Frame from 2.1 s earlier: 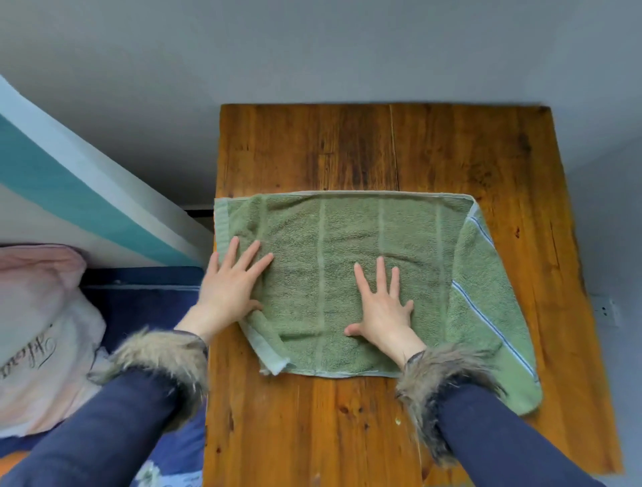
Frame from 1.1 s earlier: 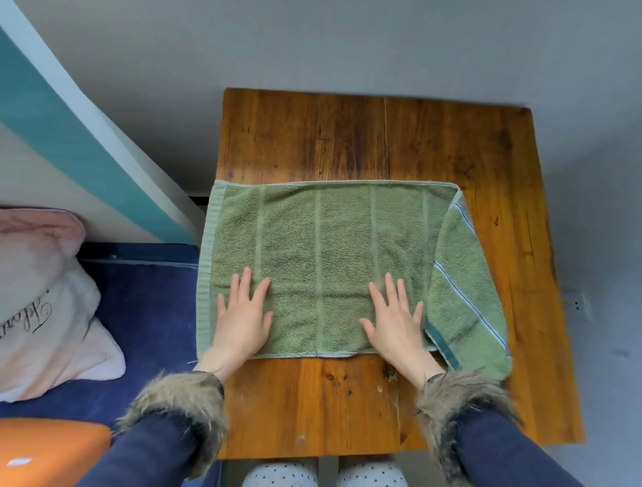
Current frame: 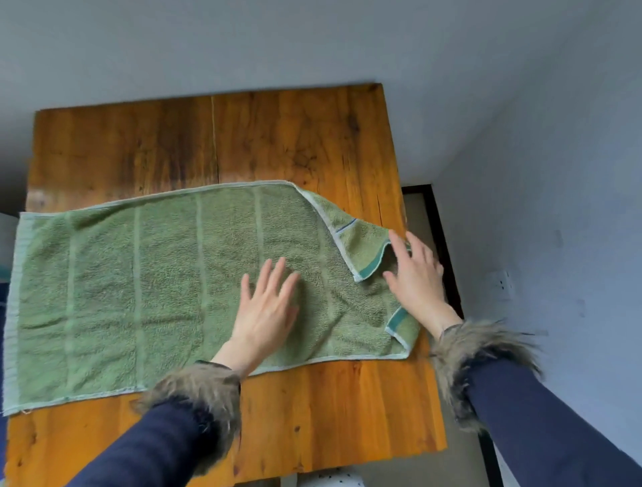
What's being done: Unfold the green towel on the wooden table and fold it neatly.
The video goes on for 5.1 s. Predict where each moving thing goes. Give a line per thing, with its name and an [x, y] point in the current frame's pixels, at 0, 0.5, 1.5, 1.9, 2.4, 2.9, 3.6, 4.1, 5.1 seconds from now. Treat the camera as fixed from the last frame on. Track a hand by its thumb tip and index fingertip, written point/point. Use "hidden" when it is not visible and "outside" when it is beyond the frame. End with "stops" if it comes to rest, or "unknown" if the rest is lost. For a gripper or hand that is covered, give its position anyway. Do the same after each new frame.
green striped towel: [221, 286] [233, 280] [250, 282] [237, 285] [197, 291] [182, 282] [214, 278] [234, 316] [157, 292]
left hand: [294, 301]/[294, 266] [330, 319]/[335, 246] [398, 322]/[377, 299] [392, 323]/[376, 306] [268, 291]/[261, 292] [245, 303]/[223, 285] [248, 300]/[238, 265] [249, 356]/[252, 350] [18, 285]/[30, 287]
right hand: [386, 271]/[393, 231] [408, 196]/[411, 215] [410, 244]/[410, 244] [395, 242]/[395, 247] [313, 234]/[311, 238] [335, 233]/[323, 203] [374, 285]/[367, 249] [404, 393]/[397, 377] [144, 148]/[146, 150]

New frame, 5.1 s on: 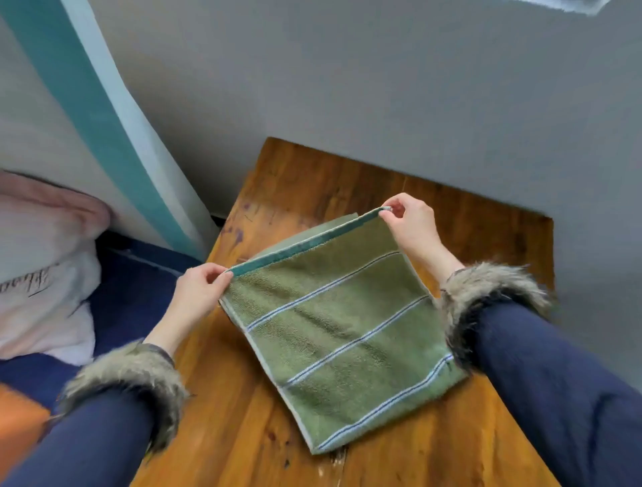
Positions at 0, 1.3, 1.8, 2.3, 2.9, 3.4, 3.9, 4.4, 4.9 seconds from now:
green striped towel: [336, 326] [333, 318] [416, 306] [474, 346] [460, 279] [522, 169] [403, 406] [392, 416] [384, 379]
left hand: [230, 271]/[235, 275] [223, 266]/[227, 269] [254, 220]/[253, 222] [250, 135]/[256, 127] [297, 114]/[318, 95] [327, 33]/[354, 18] [279, 402]/[288, 409] [295, 360]/[302, 363] [320, 296]/[321, 295]
right hand: [381, 208]/[380, 209] [381, 203]/[383, 209] outside outside outside outside [537, 457]/[522, 466] [518, 431]/[510, 433] [487, 356]/[480, 353]

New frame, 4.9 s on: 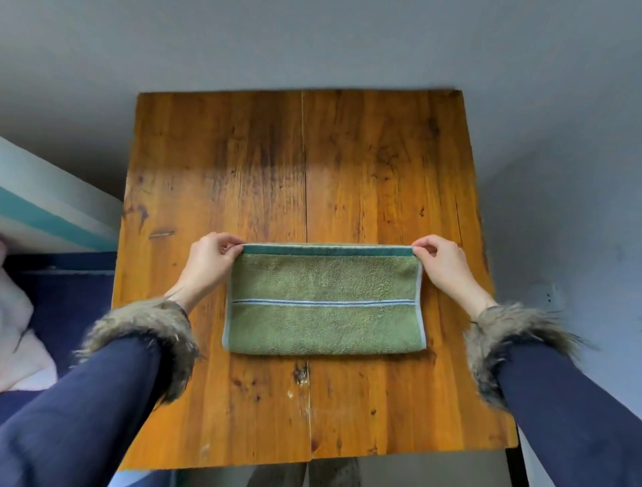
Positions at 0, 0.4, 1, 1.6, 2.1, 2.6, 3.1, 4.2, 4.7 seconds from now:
green striped towel: [324, 299] [324, 296] [326, 296] [324, 296] [327, 299] [386, 297] [377, 298] [376, 295] [370, 296]
left hand: [239, 243]/[243, 243] [244, 242]/[242, 239] [247, 288]/[226, 290] [242, 301]/[238, 291] [251, 301]/[250, 284] [383, 281]/[383, 263] [411, 297]/[405, 281] [360, 275]/[367, 247] [356, 282]/[354, 252]
right hand: [414, 245]/[409, 246] [417, 239]/[423, 231] [300, 301]/[305, 272] [303, 303]/[307, 271] [304, 293]/[307, 266] [426, 299]/[416, 292] [433, 300]/[418, 294] [400, 292]/[393, 263] [401, 292]/[401, 268]

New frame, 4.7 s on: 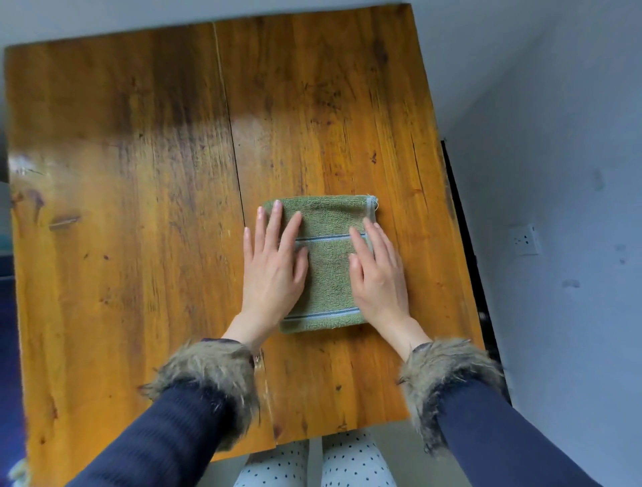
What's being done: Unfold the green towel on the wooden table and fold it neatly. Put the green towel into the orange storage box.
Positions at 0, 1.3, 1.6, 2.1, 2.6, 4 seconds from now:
green striped towel: [321, 263] [297, 324] [160, 434] outside outside outside
left hand: [302, 249]/[296, 215] [256, 360]/[240, 321] outside/[81, 453] outside outside outside
right hand: [355, 254]/[353, 227] [320, 294]/[329, 263] [178, 385]/[185, 368] outside outside outside

